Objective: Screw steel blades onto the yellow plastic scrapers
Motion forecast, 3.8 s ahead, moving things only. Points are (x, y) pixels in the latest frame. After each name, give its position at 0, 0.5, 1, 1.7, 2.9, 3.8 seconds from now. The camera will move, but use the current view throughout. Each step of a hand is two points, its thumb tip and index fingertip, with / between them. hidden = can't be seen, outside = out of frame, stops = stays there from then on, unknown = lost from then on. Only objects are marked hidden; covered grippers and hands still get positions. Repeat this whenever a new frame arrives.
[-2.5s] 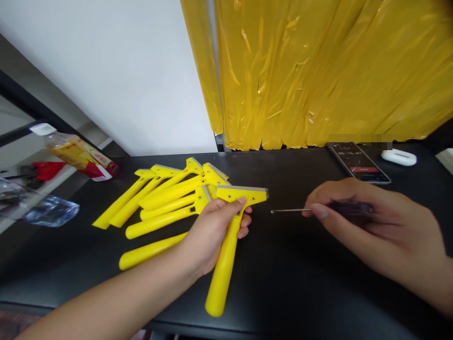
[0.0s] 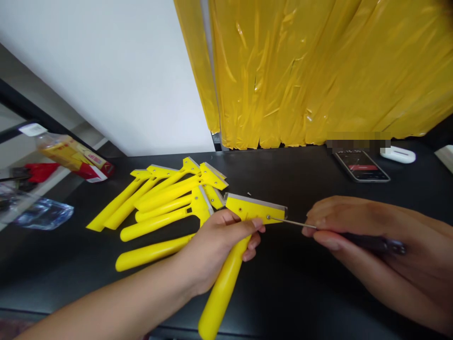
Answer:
yellow plastic scraper with steel blade: (234, 257) (231, 261) (227, 262) (226, 259) (224, 255) (226, 256)
small screwdriver with dark red handle: (340, 235) (326, 223) (313, 221) (310, 221) (305, 216) (303, 213)
small steel screw: (270, 217) (265, 215) (263, 214) (261, 213) (255, 207) (253, 201)
left hand: (268, 223)/(265, 235) (266, 218)/(261, 233) (263, 217)/(252, 241) (261, 215)/(248, 240) (255, 209)/(244, 229) (256, 210)/(244, 228)
right hand: (313, 236)/(319, 241) (327, 230)/(322, 234) (326, 241)/(311, 218) (310, 227)/(309, 223) (303, 223)/(309, 218) (299, 218)/(322, 233)

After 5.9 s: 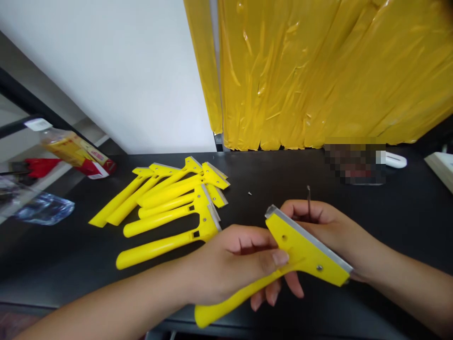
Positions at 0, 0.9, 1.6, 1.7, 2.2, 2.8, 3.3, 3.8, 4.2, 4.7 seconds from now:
yellow plastic scraper with steel blade: (273, 272) (265, 258) (238, 226) (231, 218) (227, 210) stops
small screwdriver with dark red handle: hidden (316, 207) (296, 183) (302, 181) (284, 188) (278, 171) (254, 153) (252, 156) stops
small steel screw: (319, 268) (304, 254) (274, 199) (264, 186) (256, 178) (254, 176) (253, 176) (256, 178) stops
left hand: (298, 254)/(299, 273) (286, 241)/(282, 262) (254, 193)/(249, 204) (244, 182)/(240, 192) (237, 177)/(232, 184) (235, 174)/(231, 183) (235, 174)/(232, 181) (237, 176)/(234, 184) stops

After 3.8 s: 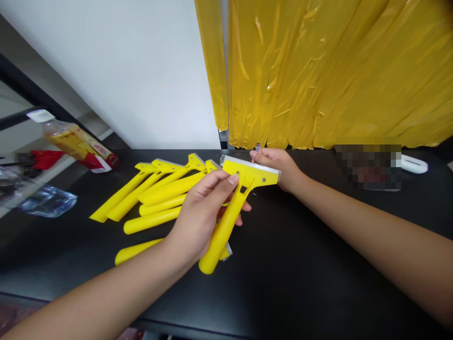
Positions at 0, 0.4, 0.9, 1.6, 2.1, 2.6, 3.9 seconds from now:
yellow plastic scraper with steel blade: (231, 212) (231, 212) (232, 212) (232, 211) (232, 213) (227, 211) (250, 260)
small screwdriver with dark red handle: (258, 155) (256, 155) (255, 155) (257, 156) (258, 156) (266, 161) (355, 215)
small steel screw: (264, 179) (265, 180) (264, 181) (264, 181) (264, 181) (255, 172) (296, 233)
small steel screw: (254, 195) (254, 195) (258, 194) (265, 193) (264, 193) (267, 194) (276, 215)
left hand: (243, 176)/(240, 184) (242, 177)/(240, 184) (244, 179)/(241, 185) (243, 178)/(239, 186) (244, 179)/(239, 187) (234, 173)/(229, 177) (273, 215)/(270, 227)
right hand: (248, 153)/(249, 162) (247, 155)/(246, 160) (246, 155)/(252, 165) (247, 151)/(260, 166) (248, 150)/(258, 165) (255, 147)/(265, 163) (341, 219)/(333, 206)

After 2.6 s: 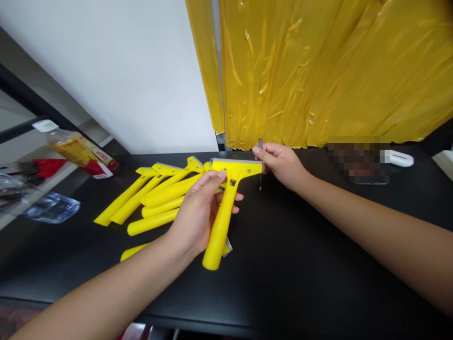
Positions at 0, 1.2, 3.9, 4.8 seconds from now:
yellow plastic scraper with steel blade: (225, 208) (248, 252) (246, 247) (245, 245)
small screwdriver with dark red handle: (260, 161) (335, 203) hidden (306, 208)
small steel screw: (250, 171) (289, 225) (282, 221) (280, 219)
small steel screw: (260, 189) (269, 208) hidden (260, 206)
left hand: (230, 173)/(227, 177) (268, 209)/(266, 221) (269, 210)/(260, 219) (265, 209)/(259, 218)
right hand: (250, 148)/(261, 163) (325, 207)/(318, 196) unknown

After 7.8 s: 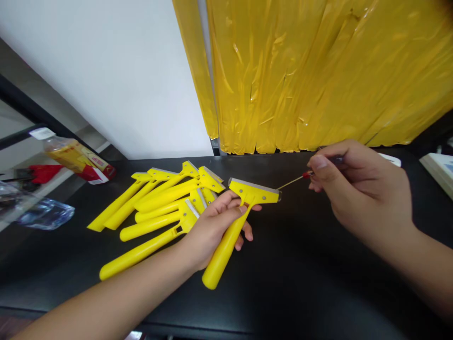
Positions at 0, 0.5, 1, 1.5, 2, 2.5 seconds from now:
small screwdriver with dark red handle: (310, 173) (384, 101) (391, 124) (352, 140) (354, 140) (357, 138)
small steel screw: (264, 197) (265, 200) (268, 204) stops
left hand: (251, 204)/(251, 205) (253, 206)/(254, 205) (256, 209)/(256, 207) stops
right hand: (308, 163)/(309, 169) (367, 117)/(384, 114) (362, 128)/(360, 142) (349, 143)/(342, 147) (340, 149)/(344, 145) (348, 144)/(346, 144)

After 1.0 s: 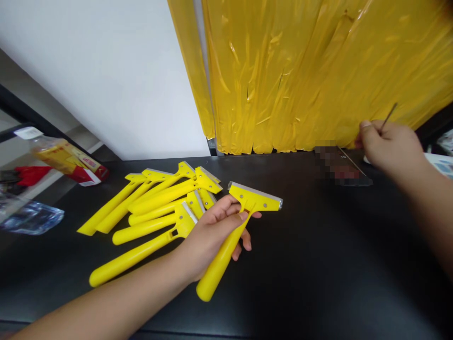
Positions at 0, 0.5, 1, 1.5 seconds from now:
small screwdriver with dark red handle: (384, 125) (347, 140) (349, 140) (351, 139)
right hand: (356, 128)/(355, 142) (344, 143)/(337, 147) (335, 149)/(339, 146) (343, 144)/(341, 144)

